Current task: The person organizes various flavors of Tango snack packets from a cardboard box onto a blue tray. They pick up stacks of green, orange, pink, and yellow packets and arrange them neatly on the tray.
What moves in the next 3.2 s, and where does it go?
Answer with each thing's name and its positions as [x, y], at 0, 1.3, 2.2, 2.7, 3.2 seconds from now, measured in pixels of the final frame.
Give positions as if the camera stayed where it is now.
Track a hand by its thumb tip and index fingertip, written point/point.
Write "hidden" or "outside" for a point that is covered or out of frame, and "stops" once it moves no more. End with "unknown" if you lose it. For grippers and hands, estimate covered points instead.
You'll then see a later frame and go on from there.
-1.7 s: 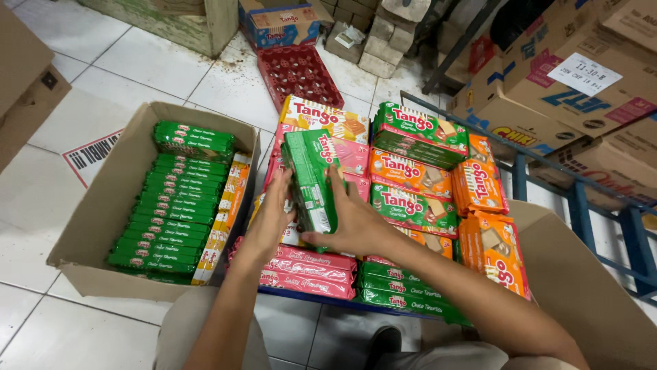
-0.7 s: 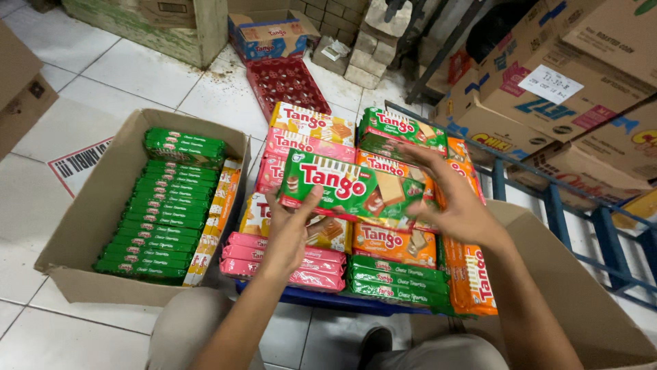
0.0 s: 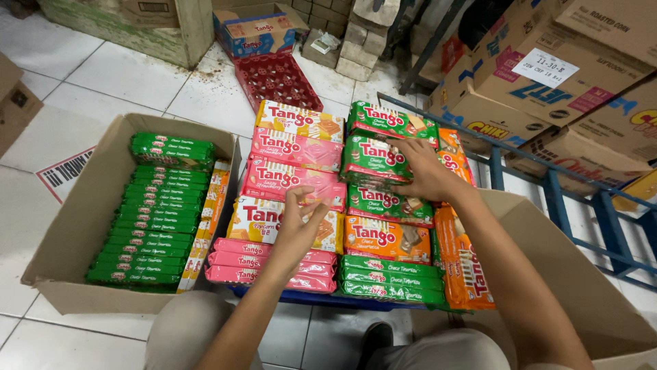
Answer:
stack of green Tango packets: [172, 151] [172, 151] [172, 151] [174, 160] [155, 138]
left hand: [329, 205]/[313, 193] [269, 203]/[265, 186] [180, 208]/[166, 181] [179, 161]/[182, 153] [172, 173]/[134, 162]
right hand: [395, 198]/[389, 149] [397, 193]/[389, 151] [401, 270]/[392, 241] unknown

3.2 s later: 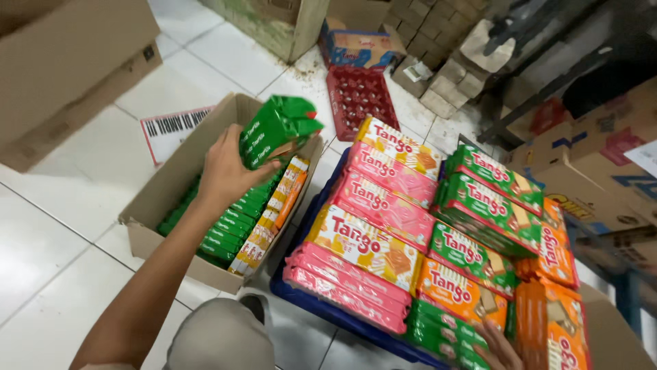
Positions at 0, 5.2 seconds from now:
stack of green Tango packets: [277, 131] [446, 243]
stack of yellow Tango packets: [257, 245] [278, 223]
left hand: [281, 167]/[248, 146] [284, 209]/[286, 211]

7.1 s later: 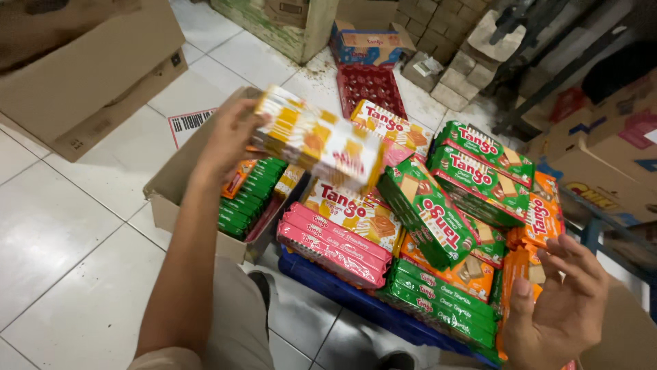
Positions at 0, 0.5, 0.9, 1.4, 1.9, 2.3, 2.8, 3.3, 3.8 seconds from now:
stack of yellow Tango packets: [318, 139] [348, 182] stops
stack of yellow Tango packets: [291, 180] [291, 180] [291, 180] [298, 161] [296, 166] [297, 165] [290, 164] [264, 69] [376, 112]
left hand: [269, 121]/[265, 115] [314, 149]/[318, 150] [286, 183]/[281, 169] [301, 190]/[307, 180] [294, 197]/[307, 182] [290, 201]/[300, 189] [292, 181]/[283, 160] [244, 73]/[229, 41] [344, 80]/[343, 87]
right hand: [529, 284]/[559, 265] [437, 273]/[456, 254] [383, 320]/[386, 294] unknown

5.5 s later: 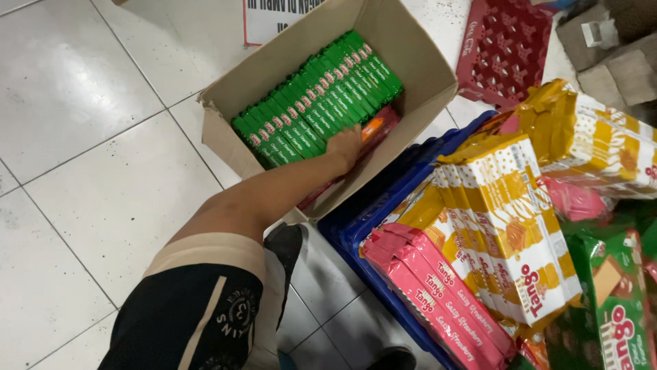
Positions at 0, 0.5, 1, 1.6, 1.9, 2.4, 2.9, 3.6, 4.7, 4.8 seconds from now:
stack of green Tango packets: [606, 303] [606, 303] [606, 303] [606, 303] [612, 321] outside outside outside outside outside
stack of green Tango packets: [306, 121] [306, 121] [306, 112] [359, 96] [625, 152] [618, 263] [597, 251] [571, 233] stops
orange Tango packet: [368, 132] [360, 158] [360, 158] hidden hidden hidden hidden hidden hidden hidden
left hand: [360, 151]/[356, 140] [344, 145]/[340, 109] [337, 132]/[333, 121] [364, 71]/[358, 69] [571, 125]/[547, 113] [574, 254]/[584, 203] [598, 243]/[582, 180] outside outside outside

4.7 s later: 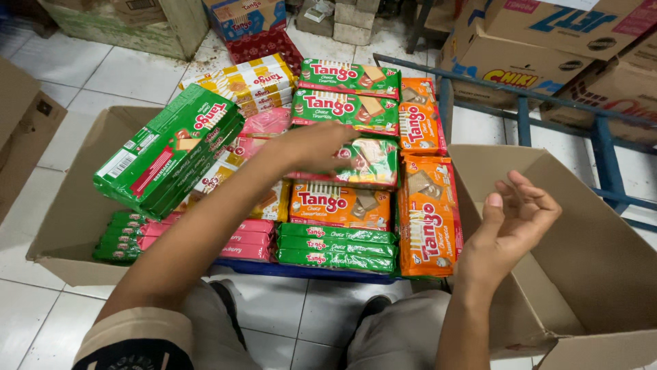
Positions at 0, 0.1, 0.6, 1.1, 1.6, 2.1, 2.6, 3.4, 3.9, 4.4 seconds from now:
stack of green Tango packets: [344, 159] [342, 157] [345, 156] [356, 151] stops
stack of green Tango packets: [169, 150] [169, 150] [169, 150] [169, 150] [185, 144] [291, 216] [352, 215] [333, 183] [334, 202] [344, 198]
left hand: [352, 176]/[358, 141] [345, 203]/[364, 142] [345, 188]/[366, 156] [346, 189]/[361, 137] [195, 186]/[157, 111] [251, 230]/[298, 176] [285, 172]/[321, 185] [311, 194]/[288, 161] [287, 242]/[268, 180] [293, 228]/[276, 174]
right hand: [501, 202]/[524, 198] [494, 199]/[517, 196] [418, 206]/[447, 187] [417, 209]/[441, 189] [422, 205]/[447, 183] [359, 267]/[413, 175] [408, 218]/[419, 189] [341, 246]/[370, 187] [359, 244]/[341, 190] [369, 231]/[366, 192]

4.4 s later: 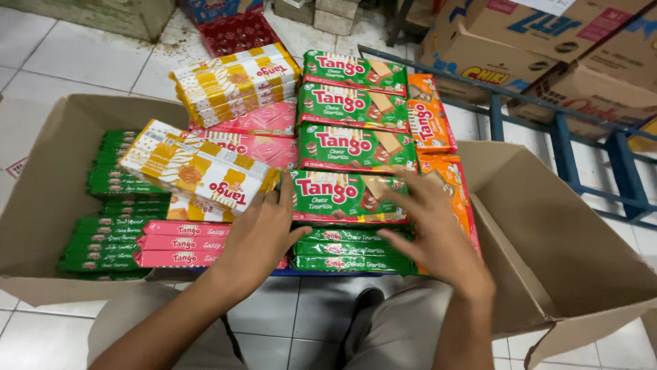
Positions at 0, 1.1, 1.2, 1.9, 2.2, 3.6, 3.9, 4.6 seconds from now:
stack of green Tango packets: [349, 197] [365, 197] stops
stack of yellow Tango packets: [236, 83] [236, 83] [236, 83] [225, 87] [163, 54] [125, 83] [195, 43] [237, 66]
left hand: [308, 234]/[286, 177] [167, 125]/[131, 106] [145, 122]/[120, 109] [58, 116]/[102, 132] [23, 112]/[72, 138] [75, 90]/[106, 98] [84, 95]/[97, 105] [143, 151]/[142, 144]
right hand: [388, 235]/[387, 195] [471, 215]/[499, 188] [438, 224]/[465, 186] [235, 127]/[190, 71] [184, 106]/[163, 38] [193, 121]/[129, 44] [231, 93]/[215, 27] [261, 100]/[254, 52]

